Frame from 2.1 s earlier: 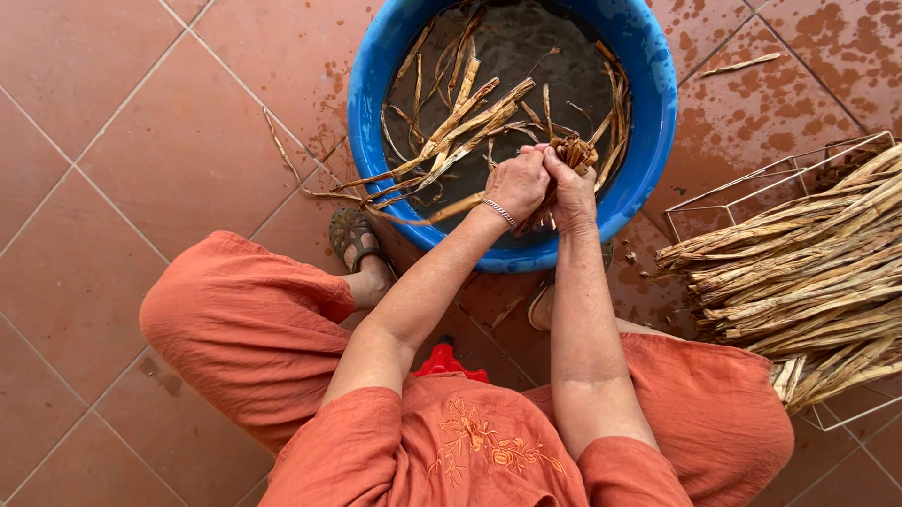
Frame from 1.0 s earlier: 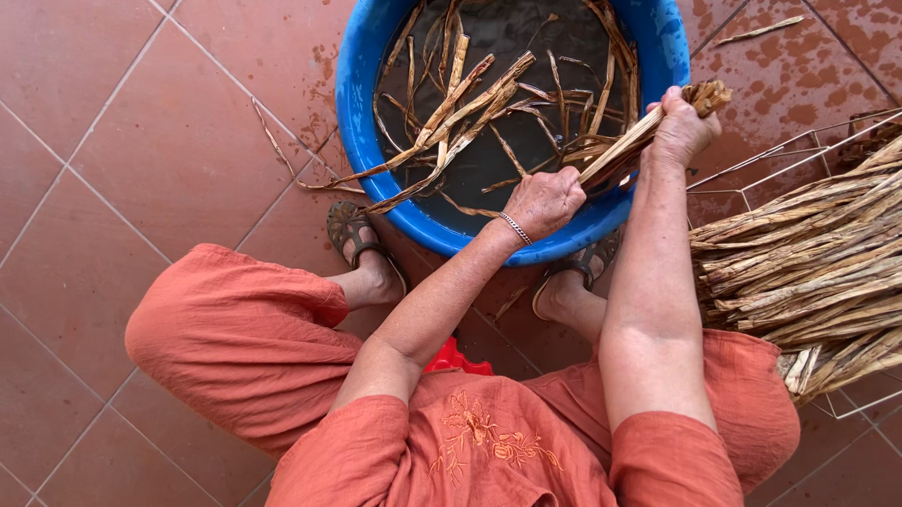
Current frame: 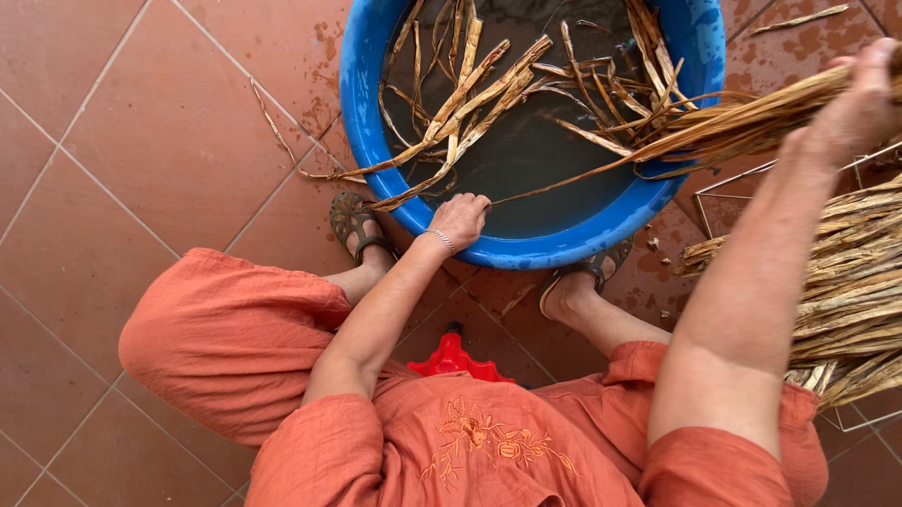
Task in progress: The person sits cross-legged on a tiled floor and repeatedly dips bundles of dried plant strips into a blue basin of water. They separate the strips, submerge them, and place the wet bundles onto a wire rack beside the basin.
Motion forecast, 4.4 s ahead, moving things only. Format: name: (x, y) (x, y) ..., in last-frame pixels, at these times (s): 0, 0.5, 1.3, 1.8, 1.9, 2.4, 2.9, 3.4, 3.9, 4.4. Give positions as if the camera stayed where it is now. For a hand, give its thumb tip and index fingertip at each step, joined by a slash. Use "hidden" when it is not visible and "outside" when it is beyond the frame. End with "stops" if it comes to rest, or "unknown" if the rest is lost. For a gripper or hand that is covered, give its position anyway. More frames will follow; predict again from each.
bundle of wet plant strips: (733, 124) (595, 161) (596, 133) (585, 150) (583, 151) (585, 147) (592, 144) (622, 149) (678, 148) (740, 127)
left hand: (485, 210)/(486, 208) (481, 145)/(477, 146) (485, 126)/(480, 123) (526, 183)/(521, 158) (538, 163)/(535, 142) (555, 142)/(553, 142) (570, 136)/(570, 135) (579, 174)/(576, 178) (571, 199)/(565, 206) (492, 202)/(490, 210)
right hand: (891, 38)/(884, 35) (537, 161)/(545, 155) (563, 129)/(578, 125) (564, 138)/(574, 128) (562, 141)/(570, 129) (560, 139)/(558, 126) (576, 125)/(570, 121) (647, 97)/(648, 100) (758, 85)/(775, 79) outside

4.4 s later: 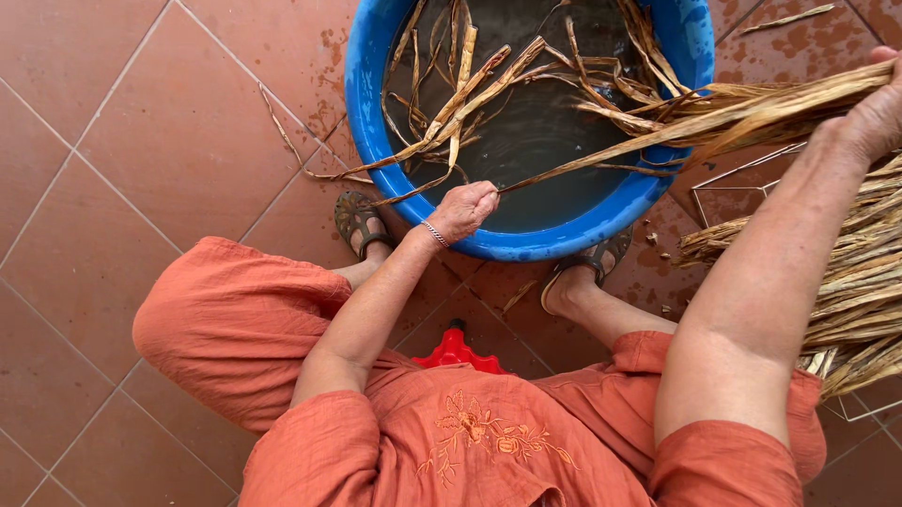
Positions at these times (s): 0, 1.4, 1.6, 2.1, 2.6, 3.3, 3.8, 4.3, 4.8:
bundle of wet plant strips: (733, 118) (609, 129) (604, 132) (589, 129) (597, 116) (625, 149) (694, 135) (724, 115) (591, 132)
left hand: (492, 197)/(491, 205) (516, 167)/(508, 163) (528, 181)/(522, 166) (557, 132)/(558, 130) (565, 147)/(553, 144) (570, 191)/(563, 196) (534, 210)/(529, 211) (480, 209)/(478, 206) (484, 121)/(486, 99)
right hand: outside (592, 115)/(592, 106) (588, 120)/(592, 108) (564, 121)/(555, 112) (569, 117)/(571, 114) (658, 102)/(666, 98) (798, 76)/(818, 69) (847, 33)/(857, 37) (530, 146)/(550, 142)

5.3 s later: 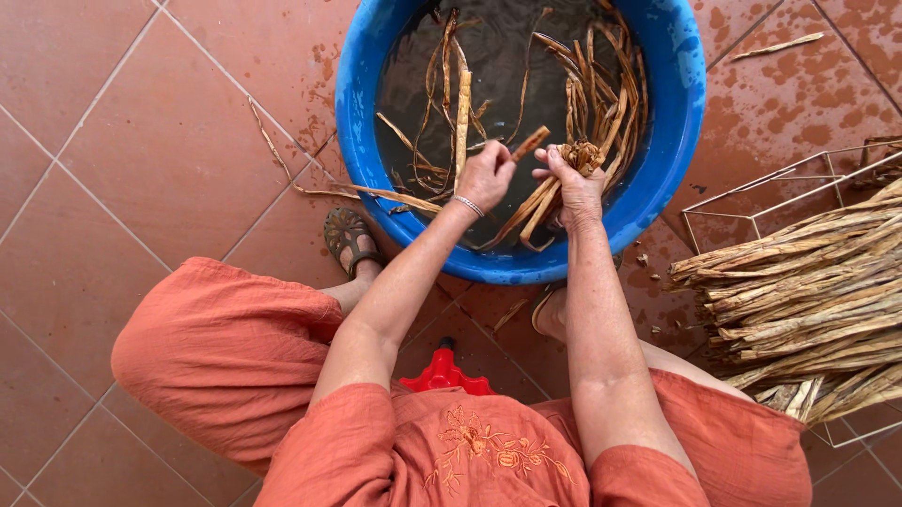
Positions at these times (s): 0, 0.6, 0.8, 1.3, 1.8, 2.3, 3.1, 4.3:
bundle of wet plant strips: (584, 158) (593, 157) (607, 148) (647, 169) (705, 162) (684, 134) (583, 140) (575, 154)
wide pale plant strip: (462, 118) (462, 118) (462, 118) (462, 118) (462, 118) (462, 118) (481, 70) hidden
left hand: (511, 161)/(505, 158) (564, 167)/(563, 166) (584, 174)/(572, 170) (584, 212)/(576, 211) (524, 232)/(521, 231) (467, 211)/(478, 191) (490, 111)/(480, 106) (543, 176)/(541, 170)
right hand: (552, 153)/(553, 149) (567, 160)/(564, 154) (590, 146)/(597, 143) (703, 113)/(718, 110) (825, 99)/(844, 98) (759, 67)/(784, 66) (550, 160)/(562, 157) (544, 164)/(547, 156)

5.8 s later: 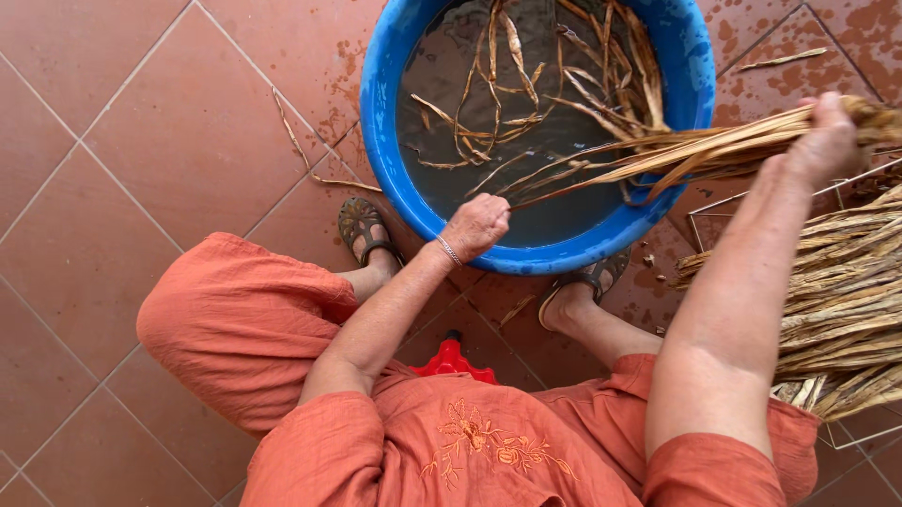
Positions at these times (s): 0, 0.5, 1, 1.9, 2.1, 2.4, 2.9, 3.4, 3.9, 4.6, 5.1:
bundle of wet plant strips: (705, 148) (650, 132) (599, 143) (577, 172) (565, 171) (566, 172) (555, 174) (588, 178) (576, 199) (639, 143) (671, 126)
left hand: (505, 217)/(500, 218) (466, 193)/(469, 183) (512, 61)/(486, 43) (530, 181)/(537, 174) (518, 189)/(528, 186) (527, 178)/(528, 173) (520, 158)/(530, 155) (539, 152)/(548, 146) (547, 151)/(559, 154) (599, 131)/(605, 140) (607, 140)/(611, 156)
right hand: (824, 101)/(849, 92) (686, 91)/(706, 95) (552, 160)/(560, 157) (565, 157)/(569, 143) (558, 161)/(562, 141) (542, 168)/(545, 148) (532, 169)/(541, 147) (558, 141)/(570, 121) (554, 143)/(564, 137) (661, 54)/(678, 58) (756, 28)/(754, 41)

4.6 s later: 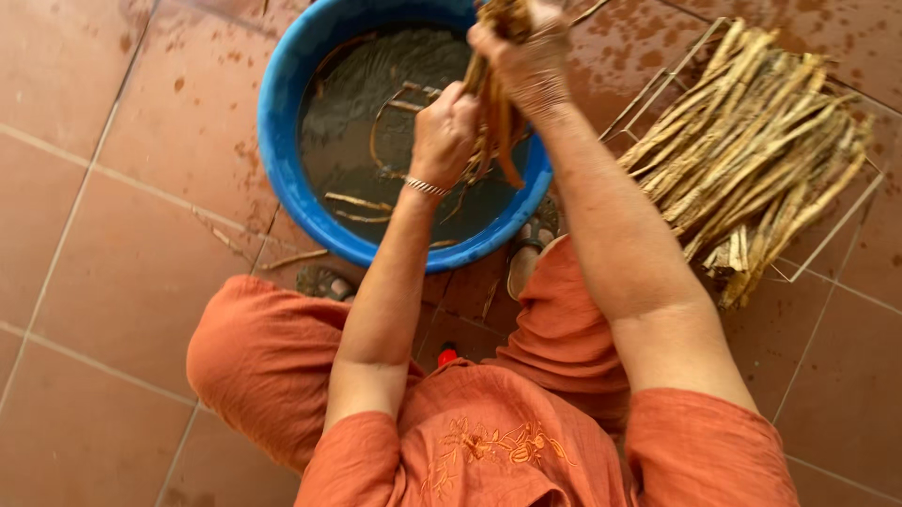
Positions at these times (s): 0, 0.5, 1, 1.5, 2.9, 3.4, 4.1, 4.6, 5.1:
bundle of wet plant strips: (496, 92) (512, 70) (532, 70) (566, 75) (534, 99) (536, 117) (544, 114) (520, 115) (520, 104)
left hand: (464, 96)/(474, 102) (474, 101)/(485, 113) (460, 140)/(469, 152) (455, 171)/(464, 183) (407, 165)/(405, 143) (409, 172)/(405, 168) (423, 191)/(419, 186) (489, 109)/(501, 103) (489, 102)/(502, 116)
right hand: (475, 23)/(488, 21) outside outside outside (534, 53)/(540, 51) (531, 72)/(534, 68) (539, 67)/(546, 65) (487, 90)/(495, 80) (505, 47)/(514, 47)

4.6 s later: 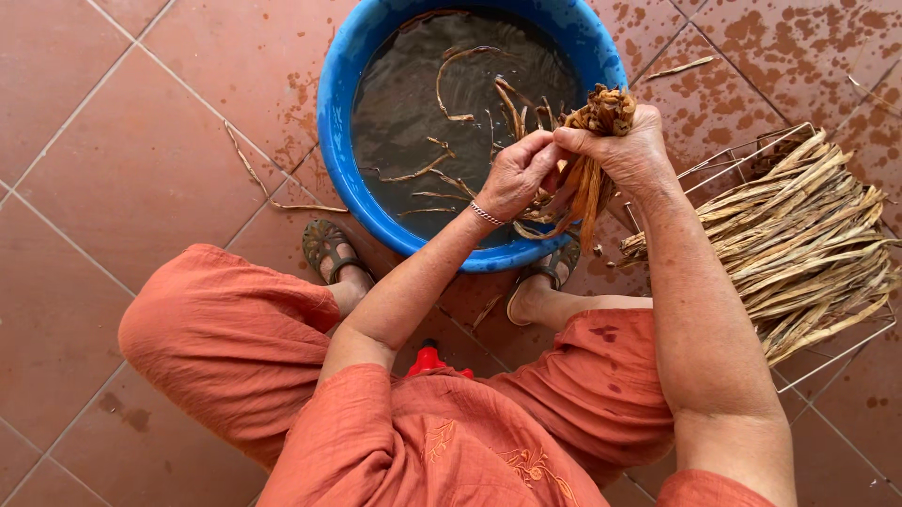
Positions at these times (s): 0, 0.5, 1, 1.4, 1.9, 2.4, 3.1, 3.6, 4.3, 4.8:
bundle of wet plant strips: (585, 166) (588, 156) (620, 141) (633, 141) (656, 141) (646, 143) (632, 149) (623, 154) (596, 151) (578, 141)
thin bent plant strip: (268, 200) (268, 200) (268, 200) (268, 200) (268, 200) (268, 200) (268, 200) (275, 195) (288, 134) (427, 193)
left hand: (555, 148)/(568, 146) (560, 143)/(565, 160) (542, 165)/(543, 184) (516, 177)/(515, 195) (477, 190)/(479, 208) (435, 204)/(436, 205) (427, 194)/(431, 183) (323, 172)/(319, 166) (309, 123)/(299, 107) (518, 152)/(526, 131)
right hand: (564, 133)/(575, 125) (596, 97)/(604, 101) (684, 68)/(677, 74) (712, 80)/(720, 67) (757, 78)/(771, 68) (744, 97)/(746, 103) unknown

